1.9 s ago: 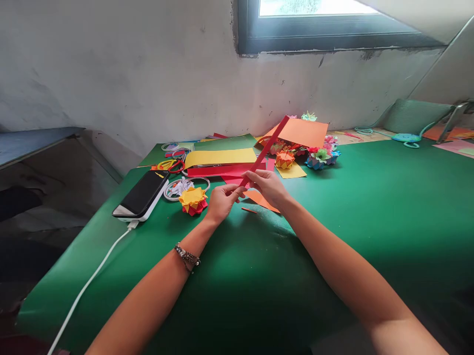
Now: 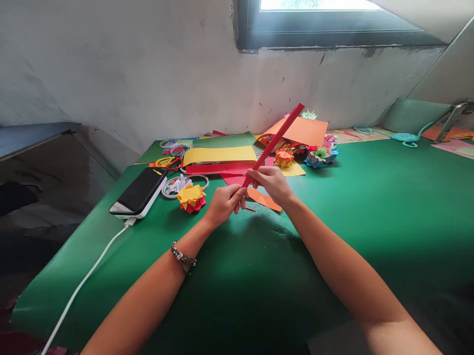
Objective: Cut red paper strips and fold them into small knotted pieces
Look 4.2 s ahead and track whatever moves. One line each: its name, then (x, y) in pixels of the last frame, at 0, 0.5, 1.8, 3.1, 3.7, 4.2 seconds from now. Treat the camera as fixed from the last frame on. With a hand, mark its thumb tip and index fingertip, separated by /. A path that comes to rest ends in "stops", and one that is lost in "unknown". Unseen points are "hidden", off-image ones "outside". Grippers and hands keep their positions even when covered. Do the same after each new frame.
long red paper strip: (267, 151) (267, 168) (233, 234) (246, 238) (241, 239) (231, 241)
left hand: (248, 187)/(246, 200) (247, 195)/(242, 209) (226, 234)/(215, 250) (235, 259)/(244, 239) (239, 279)/(242, 240) (193, 285)/(205, 246)
right hand: (245, 170)/(246, 179) (267, 157)/(264, 166) (233, 232)/(242, 236) (259, 228)/(269, 236) (253, 234)/(259, 232) (279, 228)/(283, 225)

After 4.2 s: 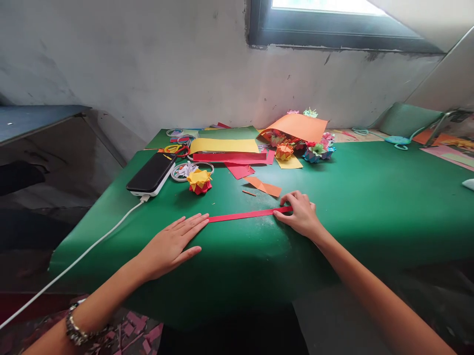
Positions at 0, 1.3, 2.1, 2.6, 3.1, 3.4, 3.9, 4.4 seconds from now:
yellow and red origami flower: (199, 181) (197, 170) (211, 163) (212, 161) (217, 173) (221, 167) stops
left hand: (202, 249)/(211, 221) (196, 167)/(196, 160) (211, 165)/(221, 163) (212, 166)/(216, 157) (224, 192)/(223, 168) (215, 176)/(214, 156) (187, 152)/(188, 149) (189, 151)/(182, 151)
right hand: (275, 210)/(279, 208) (289, 193)/(287, 193) (221, 178)/(214, 174) (232, 173)/(227, 160) (270, 159)/(265, 159) (273, 161)/(269, 164) (265, 169)/(260, 173) (264, 170)/(259, 174)

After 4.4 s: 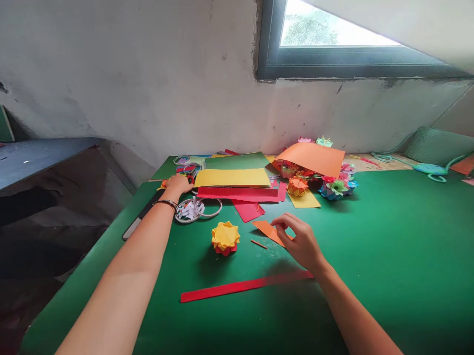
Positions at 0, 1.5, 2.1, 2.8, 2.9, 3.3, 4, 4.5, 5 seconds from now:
yellow and red origami flower: (225, 238) (225, 238) (225, 238) (228, 239) (228, 234) (220, 212) (220, 213) (219, 215) (219, 220)
silver and black craft knife: hidden (215, 188) (243, 202) (262, 205) (262, 205) (255, 215) (252, 218) (253, 219) (251, 223)
left hand: (193, 186)/(187, 184) (219, 197)/(205, 203) (255, 218)/(251, 227) (227, 256)/(234, 213) (229, 251)/(234, 214) (221, 221)/(219, 201) (220, 225)/(220, 202) (216, 228)/(221, 201) (222, 230)/(222, 207)
right hand: (276, 225)/(271, 229) (274, 224)/(268, 229) (241, 214)/(234, 212) (263, 207)/(265, 218) (265, 207)/(266, 218) (260, 219)/(253, 220) (258, 223)/(253, 224) (259, 224)/(254, 224) (259, 225)/(256, 222)

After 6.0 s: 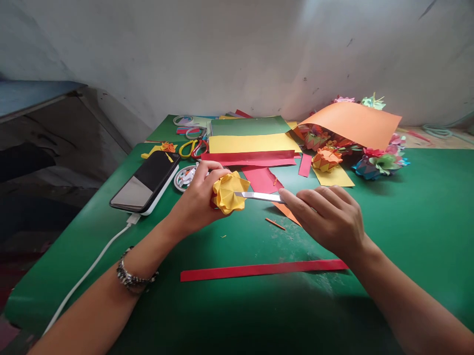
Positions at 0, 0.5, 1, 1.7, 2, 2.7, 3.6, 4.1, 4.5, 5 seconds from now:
yellow and red origami flower: (230, 192) (232, 193) (231, 193) (231, 192) (232, 192) (220, 187) (228, 192) (232, 195) stops
silver and black craft knife: (275, 197) (273, 205) (272, 204) (271, 205) (265, 213) (277, 203) (275, 212) (275, 210) (269, 214) (268, 213)
left hand: (231, 203)/(234, 177) (231, 199)/(235, 179) (228, 198)/(235, 178) (228, 195)/(234, 176) (226, 191)/(236, 176) (234, 194)/(226, 171) (239, 198)/(235, 177) (235, 197)/(238, 180) (230, 193)/(239, 180) (229, 193)/(239, 179)
right hand: (286, 200)/(281, 196) (282, 212)/(274, 213) (282, 211)/(274, 206) (281, 214)/(272, 209) (272, 218)/(262, 234) (285, 214)/(279, 224) (284, 221)/(276, 219) (288, 215)/(279, 209) (275, 220)/(266, 234) (275, 218)/(264, 230)

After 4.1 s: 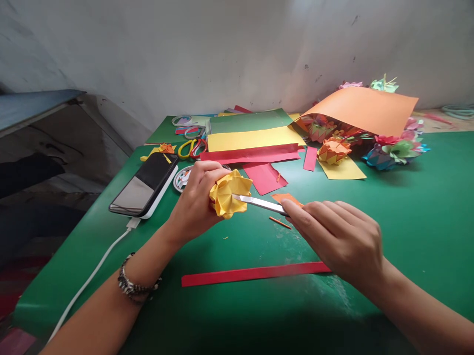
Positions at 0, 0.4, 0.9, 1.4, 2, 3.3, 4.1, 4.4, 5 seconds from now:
long red paper strip: (261, 273) (261, 273) (261, 273) (261, 273) (261, 273) (261, 273) (261, 273) (261, 273) (282, 259)
yellow and red origami flower: (230, 194) (233, 194) (233, 193) (234, 190) (219, 191) (224, 182) (236, 195) stops
silver and black craft knife: (278, 208) (272, 213) (271, 211) (275, 211) (295, 181) (288, 183) (303, 159) (192, 118) hidden
left hand: (234, 196)/(236, 177) (229, 192)/(237, 178) (228, 192)/(238, 177) (230, 189)/(238, 175) (237, 195)/(227, 170) (237, 193)/(219, 163) (308, 200)/(302, 214) (191, 139)/(193, 150) (210, 151)/(202, 149)
right hand: (293, 213)/(282, 208) (279, 219)/(270, 234) (278, 217)/(268, 230) (283, 219)/(273, 214) (302, 195)/(292, 204) (297, 190)/(287, 205) (291, 180)/(280, 192) (277, 242)/(265, 232) (282, 259)/(278, 268)

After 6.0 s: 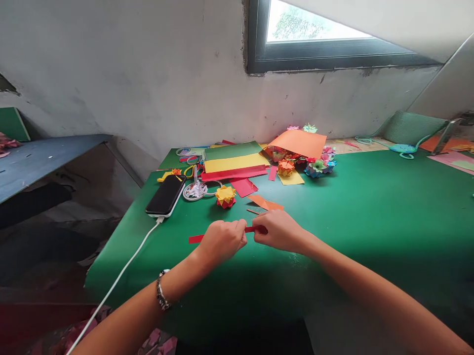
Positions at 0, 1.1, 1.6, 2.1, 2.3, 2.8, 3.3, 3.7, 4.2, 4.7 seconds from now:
long red paper strip: (250, 229) (243, 195) (254, 228) (236, 232) (235, 230) (231, 229) (229, 231) (232, 228) (230, 226) (241, 207)
left hand: (237, 230)/(238, 235) (231, 228)/(225, 239) (232, 238)/(228, 251) (217, 236)/(213, 252) (209, 235)/(200, 251) (192, 236)/(182, 253) (208, 235)/(203, 252) (228, 227)/(226, 235) (199, 227)/(200, 235) (210, 203)/(209, 191)
right hand: (258, 232)/(264, 239) (251, 211)/(257, 192) (237, 231)/(242, 240) (256, 226)/(260, 233) (263, 223)/(268, 228) (282, 221)/(287, 224) (242, 229)/(242, 231) (232, 229)/(239, 235) (252, 221)/(261, 230) (262, 210)/(265, 222)

